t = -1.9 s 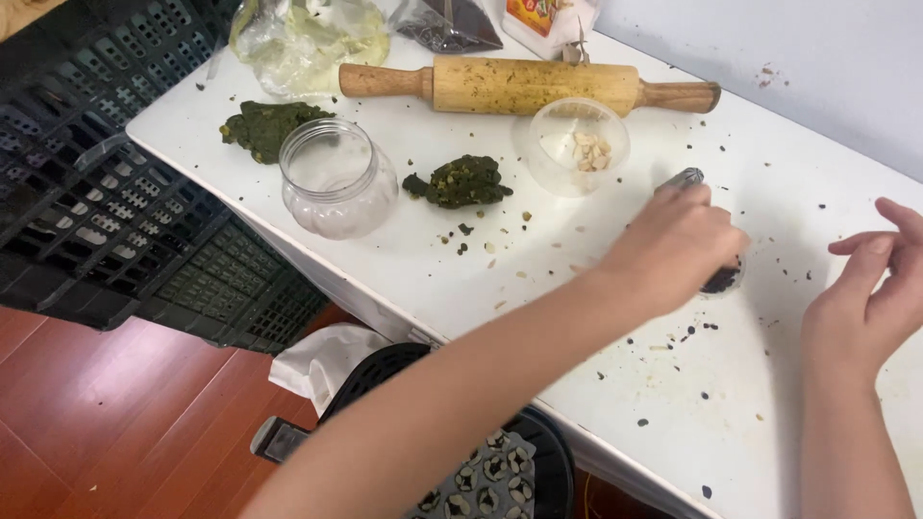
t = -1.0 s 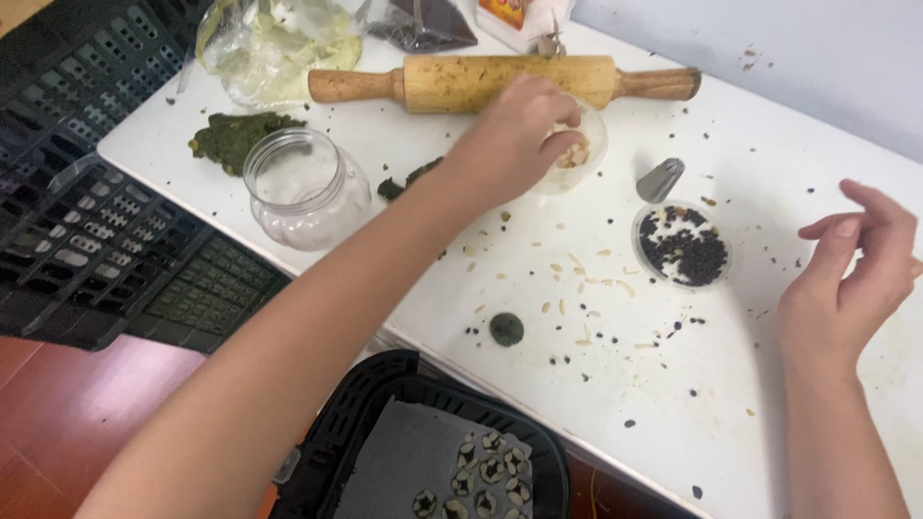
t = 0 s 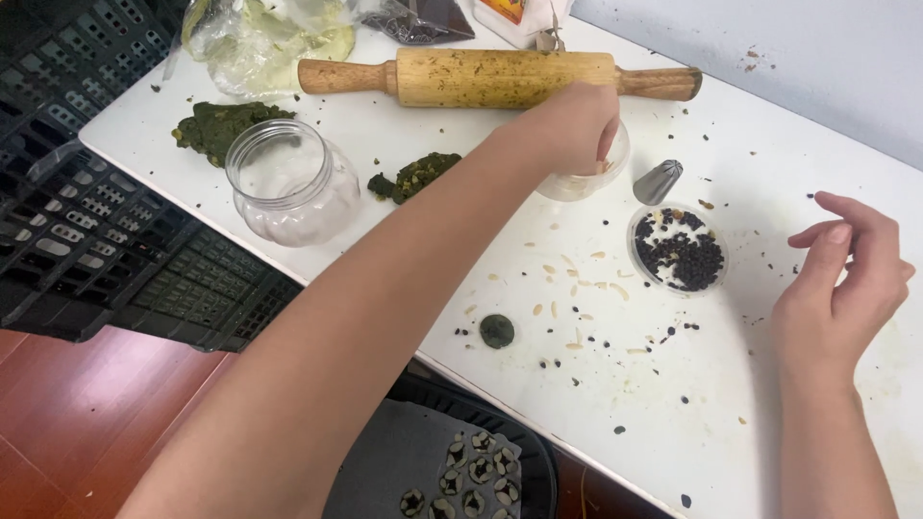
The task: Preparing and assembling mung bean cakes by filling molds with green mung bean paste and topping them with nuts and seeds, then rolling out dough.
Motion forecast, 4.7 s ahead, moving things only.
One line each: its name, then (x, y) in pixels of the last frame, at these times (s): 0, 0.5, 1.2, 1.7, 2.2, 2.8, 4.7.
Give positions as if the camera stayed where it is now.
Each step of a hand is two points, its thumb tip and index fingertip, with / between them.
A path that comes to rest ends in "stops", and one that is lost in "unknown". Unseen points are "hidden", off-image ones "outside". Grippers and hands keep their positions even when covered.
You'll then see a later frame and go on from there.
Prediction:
pinch of almond slices: (583, 152) (594, 150) (559, 257) (546, 257) stops
left hand: (595, 169)/(590, 163) (585, 144)/(588, 127) (561, 266)/(545, 252) (554, 235)/(555, 232) (551, 267)/(558, 266) (491, 327)/(496, 316) (473, 321)/(505, 320)
right hand: (833, 223)/(818, 208) (837, 223)/(814, 216) (827, 230)/(806, 219) (820, 226)/(803, 223) (826, 233)/(810, 222) (809, 239)/(793, 228) (819, 238)/(799, 222)

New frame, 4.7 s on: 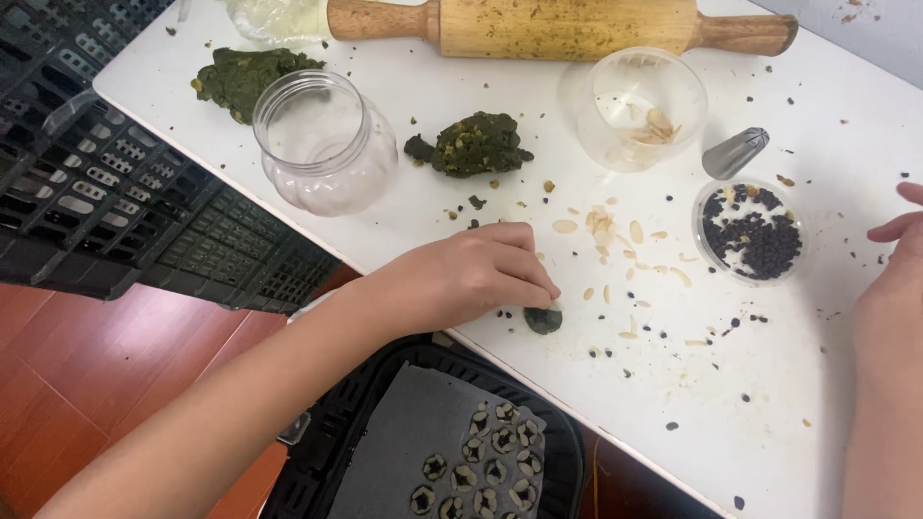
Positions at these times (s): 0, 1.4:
left hand: (516, 301)/(554, 301) (527, 304)/(539, 283)
right hand: outside/(902, 200) (910, 235)/(871, 249)

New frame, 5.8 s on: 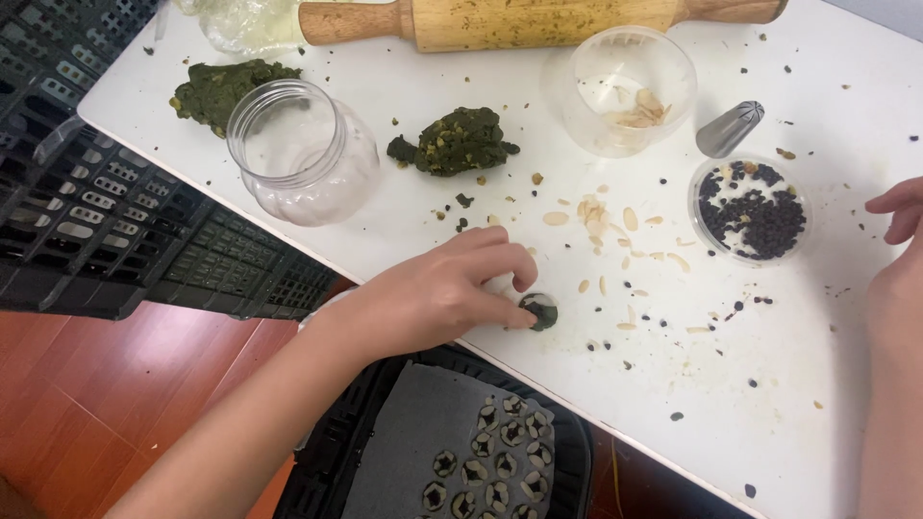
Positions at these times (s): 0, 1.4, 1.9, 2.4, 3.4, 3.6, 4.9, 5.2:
small round green cake: (538, 311) (538, 311) (538, 311) (538, 311) (538, 311) (538, 311) (545, 348) (533, 412)
left hand: (488, 321)/(520, 323) (544, 308)/(542, 299) (554, 378)/(540, 358) (453, 384)/(461, 347) (449, 400)/(463, 351) (447, 397)/(458, 353) (460, 431)/(487, 396) (463, 417)/(502, 431)

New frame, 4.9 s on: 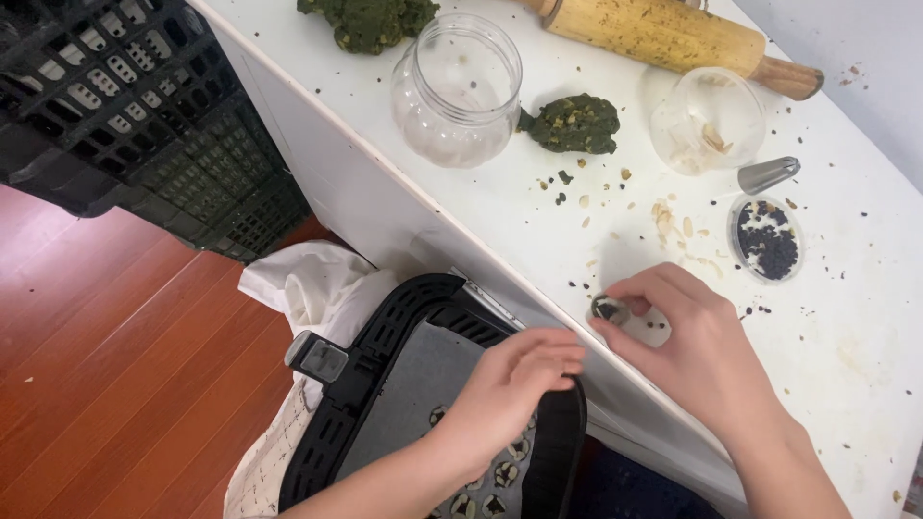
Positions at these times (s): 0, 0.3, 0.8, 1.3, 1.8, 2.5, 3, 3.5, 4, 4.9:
small round green cake: (610, 308) (590, 360) (526, 397) (474, 371) (476, 376) (476, 379) (490, 372) (490, 372) hidden hidden
small lump of green dough: (573, 124) (573, 124) (573, 124) (573, 124) (573, 124) (573, 124) (573, 124) (573, 124) (573, 124) (648, 69)
left hand: (557, 360)/(575, 336) (553, 351)/(583, 367) (516, 376)/(529, 398) (484, 393)/(447, 396) (477, 388)/(456, 380) (483, 374)/(462, 376) (473, 386)/(462, 378) (493, 410)/(534, 386) (585, 216)/(629, 164) (651, 90)/(658, 35)
right hand: (601, 327)/(614, 298) (591, 385)/(598, 349) (632, 463)/(636, 415) outside/(697, 499) outside outside outside/(693, 518) (782, 382)/(788, 358) (795, 197)/(808, 170) (780, 194)/(779, 178)

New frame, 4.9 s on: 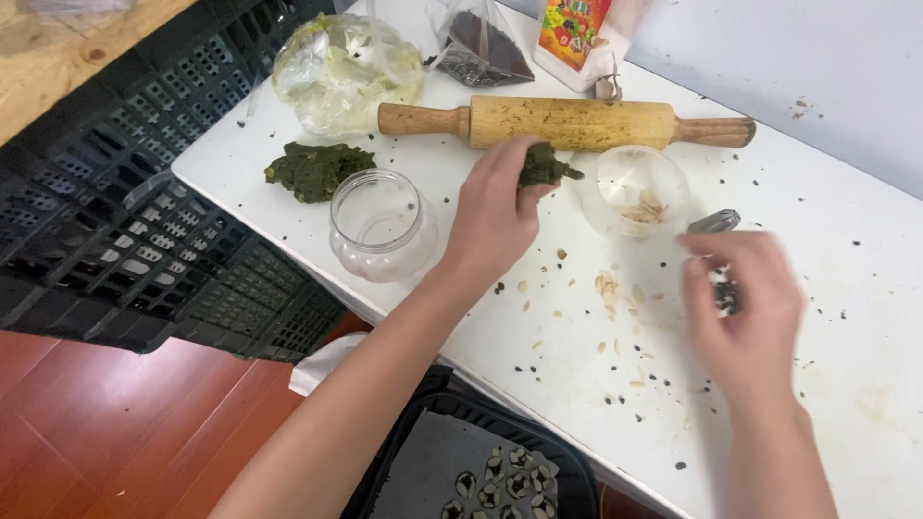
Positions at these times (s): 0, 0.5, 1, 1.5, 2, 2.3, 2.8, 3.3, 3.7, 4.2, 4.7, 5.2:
small lump of green dough: (539, 166) (512, 168) (506, 170) (515, 169) (513, 169) (524, 177) (541, 175) (687, 244) outside (888, 431) (857, 424) (849, 408)
pinch of almond slices: (607, 290) (607, 290) (607, 290) (607, 290) (689, 321) (698, 321) stops
left hand: (547, 183)/(535, 140) (516, 193)/(512, 143) (513, 193)/(505, 145) (518, 190)/(513, 145) (517, 190)/(510, 145) (527, 192)/(522, 153) (540, 193)/(539, 152) (648, 269)/(685, 224) (916, 514)/outside (802, 432)/(821, 354) (603, 356)/(622, 270) (564, 307)/(584, 237)
right hand: (694, 263)/(687, 248) (476, 334)/(491, 274) (611, 353)/(650, 299) (501, 326)/(545, 270) (582, 346)/(630, 291) (519, 349)/(551, 291) (584, 289)/(618, 247) (898, 372)/(792, 297) outside/(895, 375) (889, 391)/(840, 387) (793, 413)/(848, 367) (871, 363)/(835, 390)

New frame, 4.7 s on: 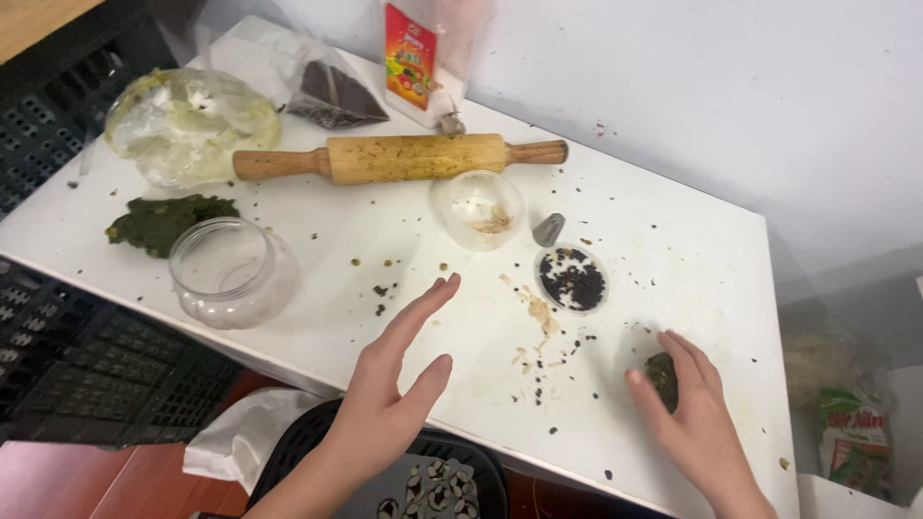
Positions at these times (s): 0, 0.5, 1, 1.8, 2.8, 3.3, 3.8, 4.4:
small lump of green dough: (662, 379) (667, 367) (655, 371) (695, 376) (695, 362) (748, 422) (695, 426) (651, 388)
wooden rolling pin: (415, 157) (415, 157) (431, 165) (442, 96) (363, 89) (332, 141) (300, 195) (326, 209)
left hand: (452, 363)/(459, 286) (419, 326)/(427, 262) (430, 193)/(427, 130) (445, 132)/(414, 80) (395, 21)/(402, 35) unknown
right hand: (627, 381)/(657, 335) (675, 329)/(660, 355) (654, 336)/(651, 340) (738, 332)/(701, 354) (681, 347)/(691, 371) (765, 400)/(758, 396) (680, 395)/(691, 417) (624, 389)/(636, 378)

